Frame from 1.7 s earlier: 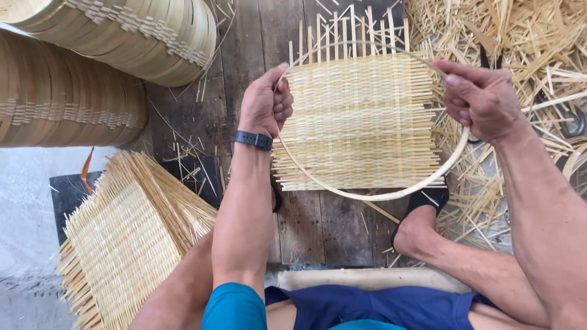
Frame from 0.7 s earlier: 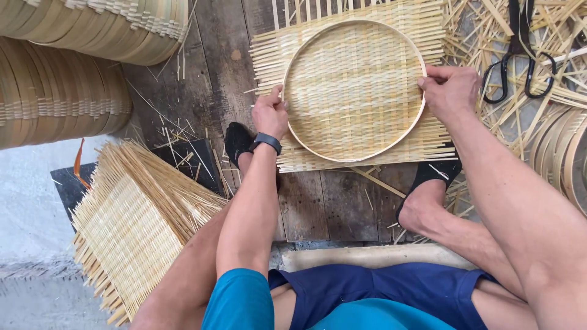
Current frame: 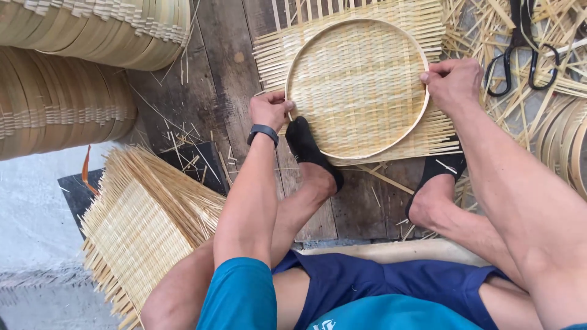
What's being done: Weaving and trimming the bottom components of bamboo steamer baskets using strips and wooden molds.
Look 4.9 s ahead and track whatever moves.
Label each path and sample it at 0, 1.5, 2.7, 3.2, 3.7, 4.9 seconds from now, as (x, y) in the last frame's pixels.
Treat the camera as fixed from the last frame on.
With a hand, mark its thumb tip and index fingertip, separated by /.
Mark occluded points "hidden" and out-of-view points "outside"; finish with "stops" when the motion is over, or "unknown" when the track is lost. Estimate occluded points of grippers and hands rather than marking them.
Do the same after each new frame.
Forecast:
thin bamboo hoop: (357, 89) (360, 71) (355, 89) (333, 90) (331, 87) (358, 90)
woven bamboo mat: (356, 87) (358, 61) (355, 84) (342, 83) (337, 83) (361, 86)
large black scissors: (522, 39) (522, 39) (522, 39) (522, 39) (522, 39) (497, 37)
left hand: (291, 102)/(286, 92) (339, 11)/(341, 5) (317, 26)/(311, 42) (269, 50)/(268, 63) (277, 80)/(268, 81) (348, 100)/(320, 51)
right hand: (425, 73)/(432, 68) (343, 71)/(339, 58) (384, 24)/(392, 46) (395, 15)/(398, 20) (407, 72)/(412, 64) (479, 76)/(496, 66)

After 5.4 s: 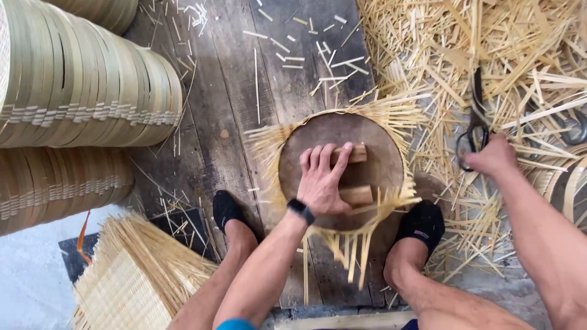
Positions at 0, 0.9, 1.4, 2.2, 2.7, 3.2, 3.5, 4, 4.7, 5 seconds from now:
large black scissors: (478, 119) (425, 162) (411, 152) (406, 130) (398, 129) (400, 128) (418, 125) (420, 131) (400, 128) (411, 133)
left hand: (349, 206)/(348, 143) (360, 166)/(311, 143) (372, 182)/(334, 139) (363, 200)/(350, 144) (354, 206)/(360, 154) (347, 198)/(365, 167) (334, 201)/(360, 181) (339, 210)/(355, 195) (367, 183)/(323, 149) (366, 193)/(330, 150)
right hand: (466, 159)/(487, 148) (410, 171)/(424, 186) (418, 167)/(443, 154) (412, 148)/(438, 132) (414, 146)/(433, 128) (415, 144)/(436, 121) (438, 142)/(451, 142) (431, 141)/(451, 144) (431, 129)/(437, 123) (434, 131)/(441, 136)

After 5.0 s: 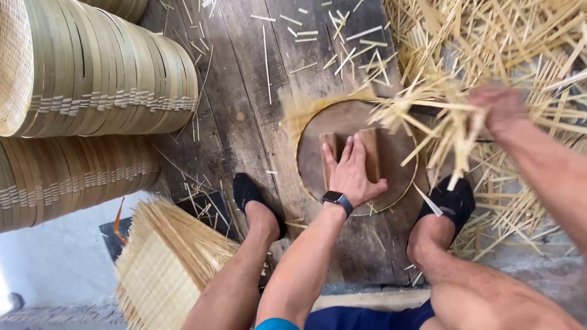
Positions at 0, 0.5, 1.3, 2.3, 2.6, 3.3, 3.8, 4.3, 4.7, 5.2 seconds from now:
large black scissors: (438, 110) (440, 110) (426, 106) (431, 110) (426, 112) (431, 107) (420, 108) (398, 105) (441, 99) (496, 90)
left hand: (388, 177)/(349, 133) (375, 193)/(364, 137) (360, 180)/(373, 151) (360, 189)/(377, 164) (354, 184)/(376, 169) (349, 193)/(368, 189) (344, 199)/(353, 196) (345, 200)/(350, 202) (346, 211)/(354, 202) (364, 143)/(359, 135)
right hand: (465, 106)/(474, 111) (468, 110)/(481, 114) (447, 111)/(464, 100) (452, 123)/(469, 113) (450, 121)/(467, 118) (457, 117)/(465, 106) (440, 113)/(453, 107) (413, 104)/(434, 102) unknown

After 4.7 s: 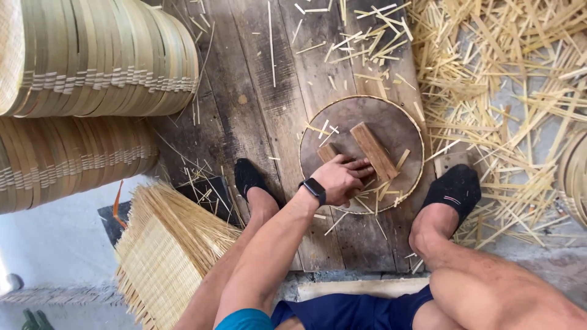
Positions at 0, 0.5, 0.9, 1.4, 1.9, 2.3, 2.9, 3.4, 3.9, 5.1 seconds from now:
thin bamboo hoop: (362, 155) (369, 148) (368, 148) (367, 155) (365, 159) (362, 157) (363, 159) (363, 157) (368, 149) (339, 123)
round wooden mold with two handles: (362, 155) (369, 149) (367, 149) (365, 157) (365, 157) (365, 157) (365, 157) (365, 157) (368, 150) (352, 122)
large black scissors: (447, 87) (503, 79) (422, 90) (491, 61) stops
left hand: (347, 202)/(355, 193) (367, 133)/(361, 125) (380, 150)/(361, 117) (363, 92)/(358, 88) (385, 100)/(372, 98) (317, 116)/(310, 119) (307, 140)/(303, 137) (308, 179)/(309, 184) (310, 177)/(308, 176) (323, 174)/(312, 151)

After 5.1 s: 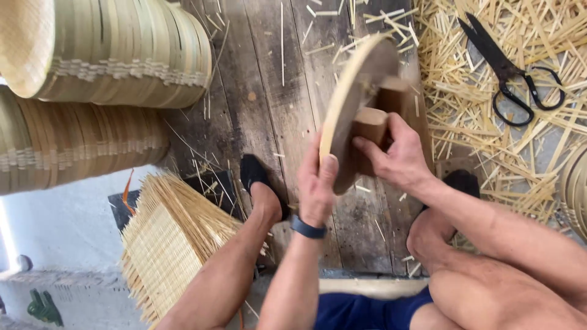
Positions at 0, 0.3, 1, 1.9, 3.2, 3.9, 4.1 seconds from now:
thin bamboo hoop: (353, 108) (391, 100) (307, 117) outside outside stops
woven bamboo mat: hidden (388, 100) (305, 118) outside outside stops
round wooden mold with two handles: (364, 112) (396, 108) (439, 157) (437, 155) (350, 126) hidden hidden
woven bamboo mat: (162, 249) (162, 249) (162, 249) (162, 249) (113, 267) (346, 126) (348, 126)
left hand: (333, 156)/(324, 135) (358, 140)/(348, 115) (253, 143)/(271, 138) (274, 45)/(277, 50) (247, 213)/(231, 203) (359, 195)/(356, 167) (327, 152)/(298, 135)
right hand: (356, 149)/(368, 128) (387, 133)/(394, 118) (476, 165)/(461, 160) (469, 154)/(455, 140) (407, 173)/(401, 177) (417, 120)/(419, 109) (420, 119)/(423, 111)

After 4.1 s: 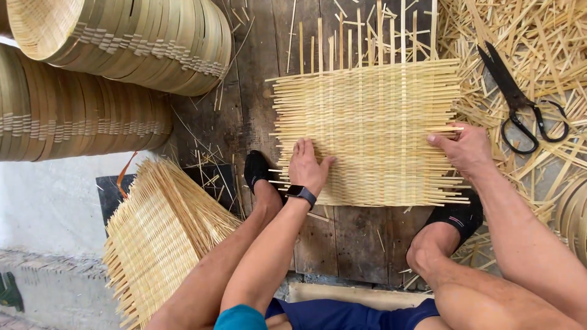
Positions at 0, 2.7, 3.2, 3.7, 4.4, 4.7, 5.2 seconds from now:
thin bamboo hoop: hidden (506, 88) (410, 131) (395, 121) (423, 129) (457, 232) (465, 231)
left hand: (335, 158)/(308, 138) (322, 75)/(351, 65) (288, 83)/(296, 106) (290, 99)/(300, 110) (316, 120)/(343, 126) (341, 125)/(377, 160) (325, 122)/(353, 171)

